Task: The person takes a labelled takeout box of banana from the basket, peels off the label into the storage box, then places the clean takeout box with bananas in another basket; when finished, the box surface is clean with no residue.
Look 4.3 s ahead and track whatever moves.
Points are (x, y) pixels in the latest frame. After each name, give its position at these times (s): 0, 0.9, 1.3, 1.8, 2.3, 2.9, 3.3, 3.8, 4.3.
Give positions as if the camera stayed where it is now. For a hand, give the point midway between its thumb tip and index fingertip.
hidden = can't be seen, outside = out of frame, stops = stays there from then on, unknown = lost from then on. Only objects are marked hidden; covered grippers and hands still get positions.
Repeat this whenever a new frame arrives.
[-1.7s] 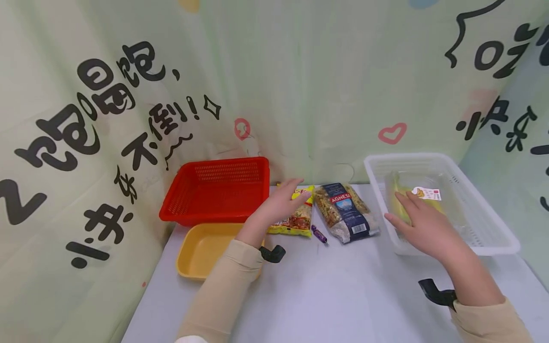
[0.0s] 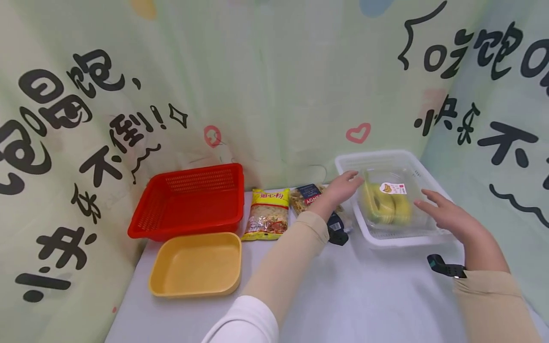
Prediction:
clear plastic box of bananas: (392, 202) (395, 202) (395, 201) (395, 201) (398, 190) (388, 178) (373, 176) (355, 180) (337, 191)
white banana label sticker: (393, 189) (393, 189) (394, 189) (394, 187) (396, 176) (386, 165) (372, 164) (354, 168) (336, 178)
left hand: (367, 173) (380, 178) (381, 179) (381, 176) (380, 170) (370, 165) (353, 164) (333, 171) (316, 181)
right hand: (424, 194) (422, 197) (422, 199) (425, 197) (428, 186) (419, 175) (404, 175) (386, 178) (369, 187)

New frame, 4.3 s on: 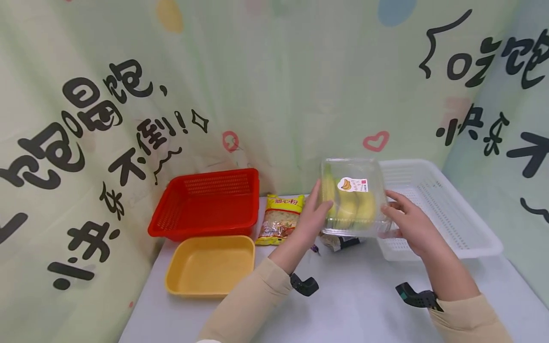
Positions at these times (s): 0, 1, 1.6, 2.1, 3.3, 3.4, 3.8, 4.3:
clear plastic box of bananas: (353, 198) (327, 214) (318, 224) (317, 239) (318, 254) (319, 254) (318, 250) (316, 242)
white banana label sticker: (353, 185) (325, 202) (316, 211) (317, 225) (322, 241) (323, 242) (322, 237) (319, 232)
left hand: (332, 188) (304, 207) (293, 214) (293, 222) (295, 230) (293, 228) (279, 221) (272, 221)
right hand: (387, 196) (360, 212) (354, 205) (353, 197) (344, 211) (344, 211) (351, 211) (357, 213)

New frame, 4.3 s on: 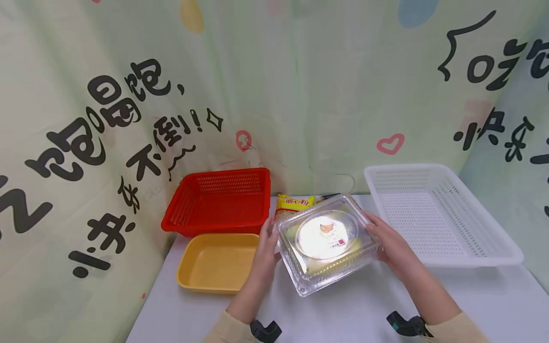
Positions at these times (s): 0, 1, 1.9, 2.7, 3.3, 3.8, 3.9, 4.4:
clear plastic box of bananas: (327, 244) (321, 240) (320, 248) (321, 258) (319, 264) (315, 266) stops
white banana label sticker: (330, 233) (323, 234) (320, 242) (321, 252) (317, 257) (314, 259) stops
left hand: (282, 221) (286, 224) (283, 224) (286, 235) (284, 240) stops
right hand: (370, 216) (368, 225) (364, 221) (362, 232) (357, 237) (354, 240) stops

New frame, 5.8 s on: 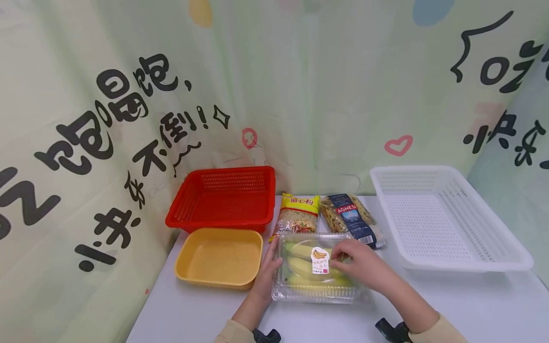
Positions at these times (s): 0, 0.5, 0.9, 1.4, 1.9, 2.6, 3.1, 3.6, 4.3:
white banana label sticker: (320, 261) (319, 260) (318, 261) (318, 259) (319, 261) (318, 259) (320, 255) (322, 251) (322, 246)
right hand: (336, 261) (333, 270) (331, 267) (330, 260) (330, 267) (330, 263) (333, 252) (332, 250) (334, 244)

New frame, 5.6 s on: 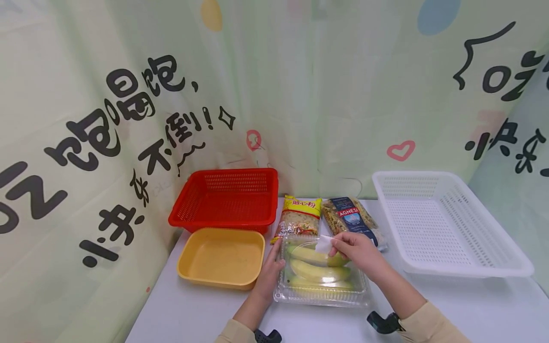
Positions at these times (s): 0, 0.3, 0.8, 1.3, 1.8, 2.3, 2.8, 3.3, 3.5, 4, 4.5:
white banana label sticker: (323, 245) (323, 245) (325, 240) (326, 238) (327, 238) (332, 246) (328, 240) (315, 231) (308, 227) stops
right hand: (337, 242) (337, 241) (337, 239) (335, 237) (339, 234) (338, 237) (333, 234) (322, 226) (314, 223) (310, 222) (311, 221)

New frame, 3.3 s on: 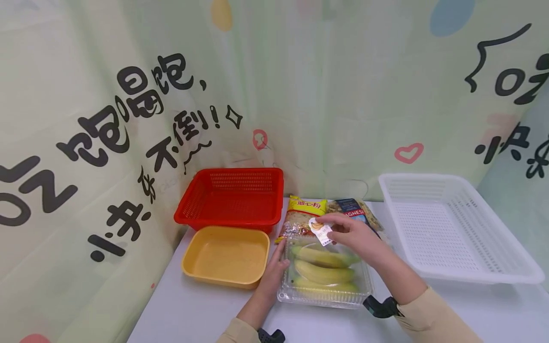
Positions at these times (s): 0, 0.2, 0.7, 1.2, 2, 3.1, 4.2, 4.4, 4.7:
white banana label sticker: (321, 232) (313, 227) (310, 226) (310, 226) (310, 226) (303, 226) (254, 231) (247, 234) (238, 240)
left hand: (294, 247) (294, 246) (288, 249) (239, 245) (201, 241) (201, 244) stops
right hand: (327, 227) (320, 224) (316, 222) (316, 222) (316, 222) (309, 222) (262, 228) (255, 231) (246, 237)

